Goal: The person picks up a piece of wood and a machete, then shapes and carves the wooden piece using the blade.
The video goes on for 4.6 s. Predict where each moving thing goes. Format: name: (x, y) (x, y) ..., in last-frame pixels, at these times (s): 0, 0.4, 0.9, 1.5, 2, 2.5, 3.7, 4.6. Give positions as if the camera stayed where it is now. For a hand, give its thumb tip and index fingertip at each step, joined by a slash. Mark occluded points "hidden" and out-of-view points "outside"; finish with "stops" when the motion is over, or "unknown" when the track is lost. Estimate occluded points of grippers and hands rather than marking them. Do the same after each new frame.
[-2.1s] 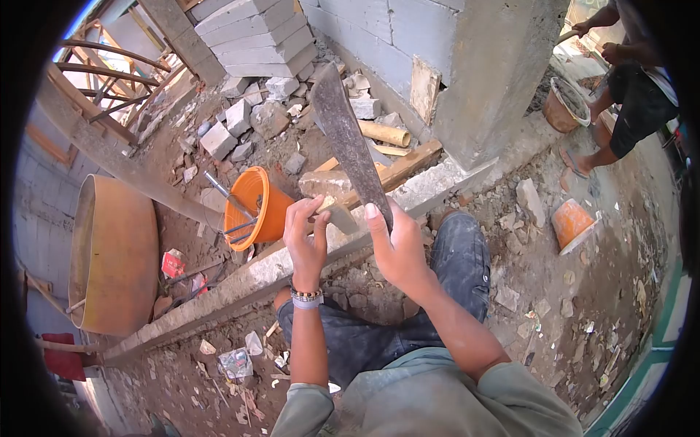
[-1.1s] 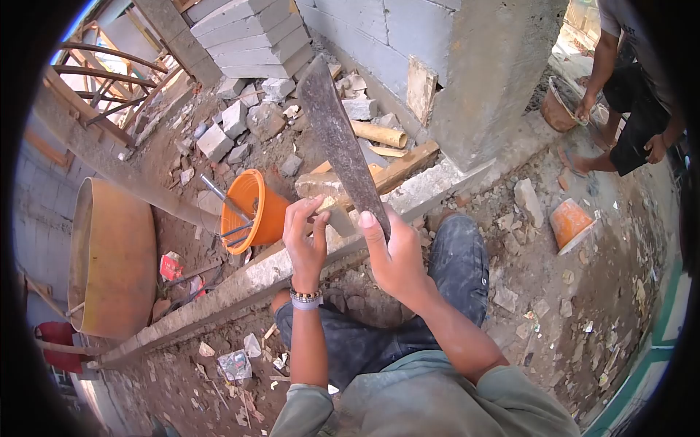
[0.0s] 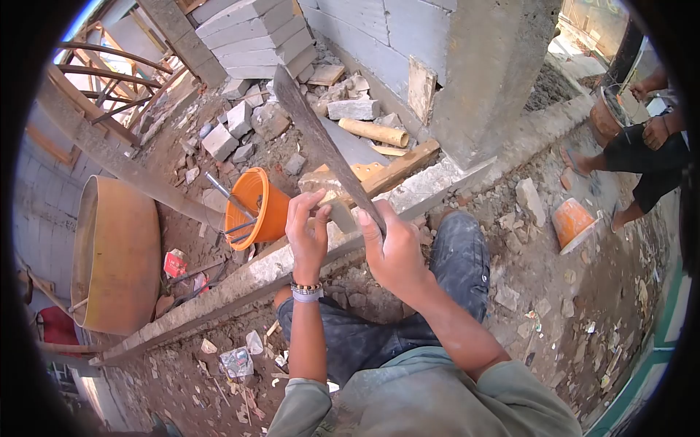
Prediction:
machete: (330, 155) (336, 186) (337, 153) (344, 185) (340, 196) (354, 186) (344, 207) (345, 198)
right hand: (362, 217)/(365, 217) (361, 218)/(364, 220) (367, 220)/(366, 214) (369, 221)/(373, 228) (366, 228)/(373, 232) (370, 222)/(371, 232) (365, 234)/(371, 230) (369, 232)/(375, 236)

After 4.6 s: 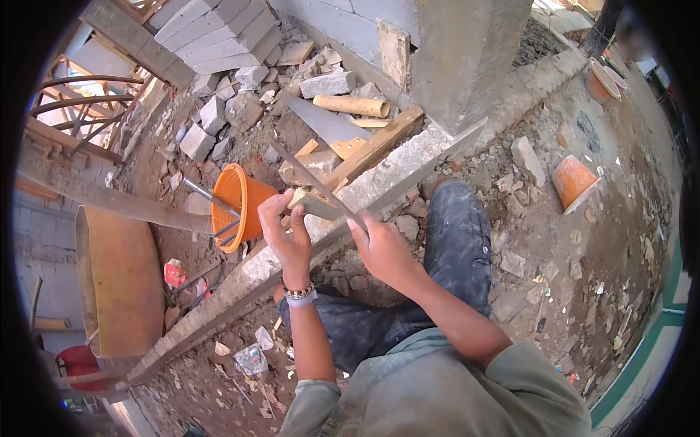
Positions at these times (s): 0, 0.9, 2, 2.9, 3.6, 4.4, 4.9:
machete: (320, 188) (342, 201) (343, 193) (346, 209) (330, 200) stops
short piece of wood: (313, 203) (299, 210) (306, 200) (305, 199) (300, 205) (314, 203) (309, 203)
left hand: (300, 203)/(288, 191) (319, 197)/(294, 185) (308, 181)/(310, 182) (310, 179)/(310, 180) (304, 185)/(301, 168) (302, 183)/(297, 163) (295, 186)/(292, 166)
right hand: (352, 222)/(360, 224) (350, 225)/(358, 229) (366, 206)/(361, 234) (357, 221)/(370, 237) (357, 230)/(363, 237) (361, 221)/(364, 243) (356, 215)/(361, 235)

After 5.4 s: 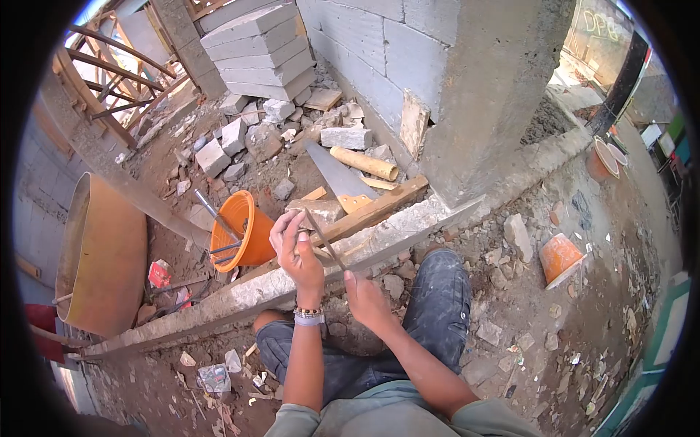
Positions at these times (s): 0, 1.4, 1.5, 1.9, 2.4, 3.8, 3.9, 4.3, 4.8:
machete: (327, 244) (340, 248) (342, 251) (348, 257) stops
short piece of wood: (316, 248) (318, 254) (316, 255) (302, 259) (261, 276) (275, 252) (274, 252) (277, 258) (284, 255)
left hand: (303, 233)/(301, 214) (295, 230)/(299, 211) (292, 233)/(297, 215) (266, 238)/(272, 225) (216, 280)/(224, 271) (275, 230)/(274, 240) (275, 230)/(272, 241) (279, 234)/(275, 244) (284, 234)/(283, 245)
right hand: (351, 273)/(353, 285) (350, 273)/(352, 289) (356, 269)/(346, 289) (364, 267)/(336, 286) (369, 272)/(343, 292) (369, 273)/(362, 302) (368, 273)/(362, 302) (372, 272)/(370, 301) (367, 276)/(364, 301)

